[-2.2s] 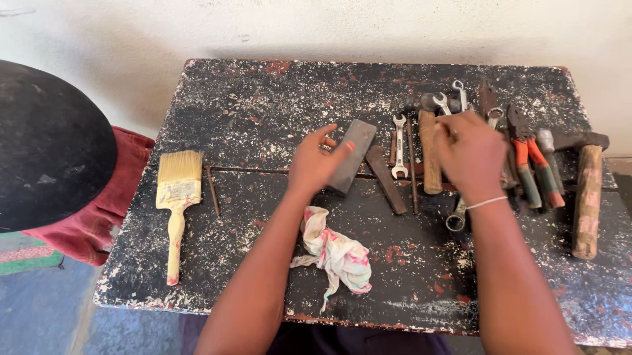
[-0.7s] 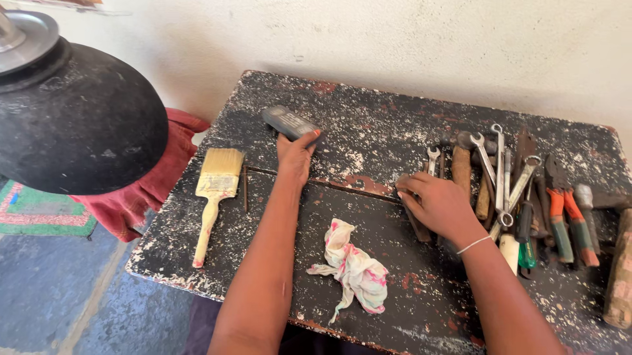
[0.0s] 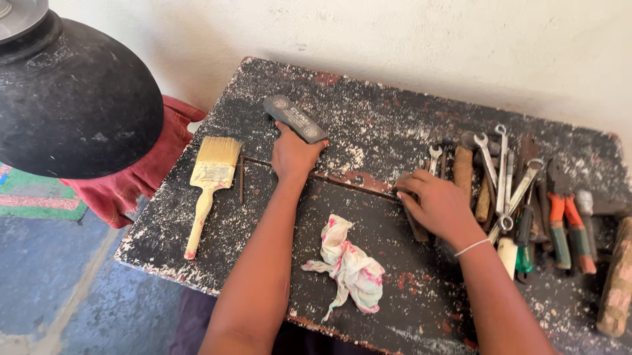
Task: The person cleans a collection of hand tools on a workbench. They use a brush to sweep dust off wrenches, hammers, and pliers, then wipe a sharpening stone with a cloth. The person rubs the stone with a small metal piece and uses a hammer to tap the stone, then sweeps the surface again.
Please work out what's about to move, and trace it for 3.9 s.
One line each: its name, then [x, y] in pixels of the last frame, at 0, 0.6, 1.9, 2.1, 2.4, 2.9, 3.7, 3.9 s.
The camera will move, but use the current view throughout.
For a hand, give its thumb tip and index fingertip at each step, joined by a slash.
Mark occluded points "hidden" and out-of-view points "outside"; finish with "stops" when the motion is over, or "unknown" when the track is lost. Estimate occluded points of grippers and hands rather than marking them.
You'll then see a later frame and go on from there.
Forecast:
grey rectangular sharpening stone: [295, 119] [296, 112] [297, 116] [297, 116] [297, 110] [301, 104] stops
left hand: [327, 144]/[270, 120] [319, 139]/[297, 137] [275, 193]/[274, 179] [307, 143]/[305, 134] [311, 125]/[297, 125] [323, 127]/[303, 122] [341, 136]/[332, 136] [302, 126]/[292, 125]
right hand: [401, 195]/[400, 185] [402, 197]/[401, 187] [404, 193]/[401, 188] [405, 196]/[402, 192] [404, 194]/[402, 189] [401, 194]/[401, 190] [380, 202]/[384, 194] [365, 221]/[371, 213]

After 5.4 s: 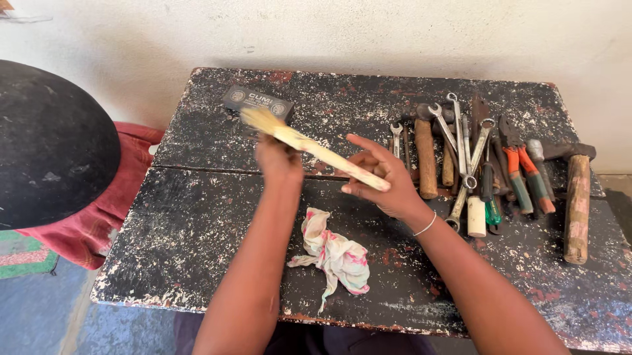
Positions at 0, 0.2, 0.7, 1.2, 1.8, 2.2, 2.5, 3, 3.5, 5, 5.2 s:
pale yellow paint brush: [304, 144] [360, 153] [392, 135] [364, 131] [309, 113] [460, 8] [618, 160] [538, 271] [543, 268] [528, 270] [528, 270]
small thin rusty metal rod: hidden hidden hidden hidden hidden hidden hidden hidden [298, 138] [318, 128] [327, 128]
white cloth with pink stains: [335, 255] [335, 255] [335, 255] [335, 255] [335, 255] [335, 255] [335, 255] [335, 255] [335, 255] [334, 191] [340, 190]
left hand: [267, 124]/[274, 117] [319, 127]/[323, 131] [249, 120]/[257, 130] [248, 119]/[270, 132] [242, 116]/[257, 129] [263, 118]/[276, 130] [266, 116]/[275, 129] [278, 122]/[284, 142] [311, 127]/[303, 134] [318, 123]/[322, 116] [328, 123]/[330, 116]
right hand: [345, 190]/[348, 136] [359, 169]/[361, 141] [391, 141]/[391, 138] [368, 128]/[372, 126] [313, 109]/[313, 108] [449, 14]/[458, 11] [593, 159]/[600, 155] [534, 288]/[534, 259] [531, 280]/[526, 252] [346, 192]/[347, 185] [349, 189]/[351, 183]

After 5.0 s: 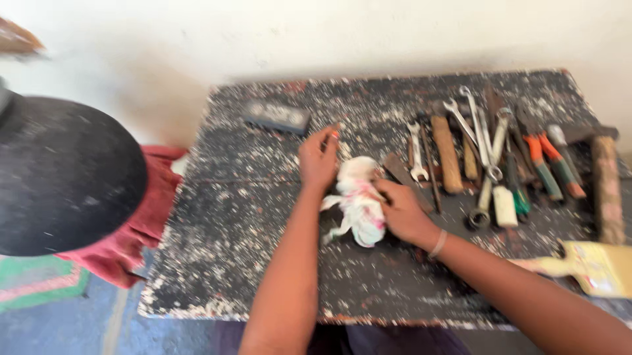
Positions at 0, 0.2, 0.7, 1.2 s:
small thin rusty metal rod: [336, 141] [345, 139] [352, 146] [363, 148]
white cloth with pink stains: [359, 202] [366, 200] [371, 253] [378, 235]
left hand: [336, 136]/[339, 129] [345, 135]/[347, 128] [352, 140]/[357, 133] [360, 140]/[368, 137]
right hand: [372, 202]/[371, 195] [374, 199]/[375, 192] [374, 243]/[366, 218] [383, 224]/[375, 218]

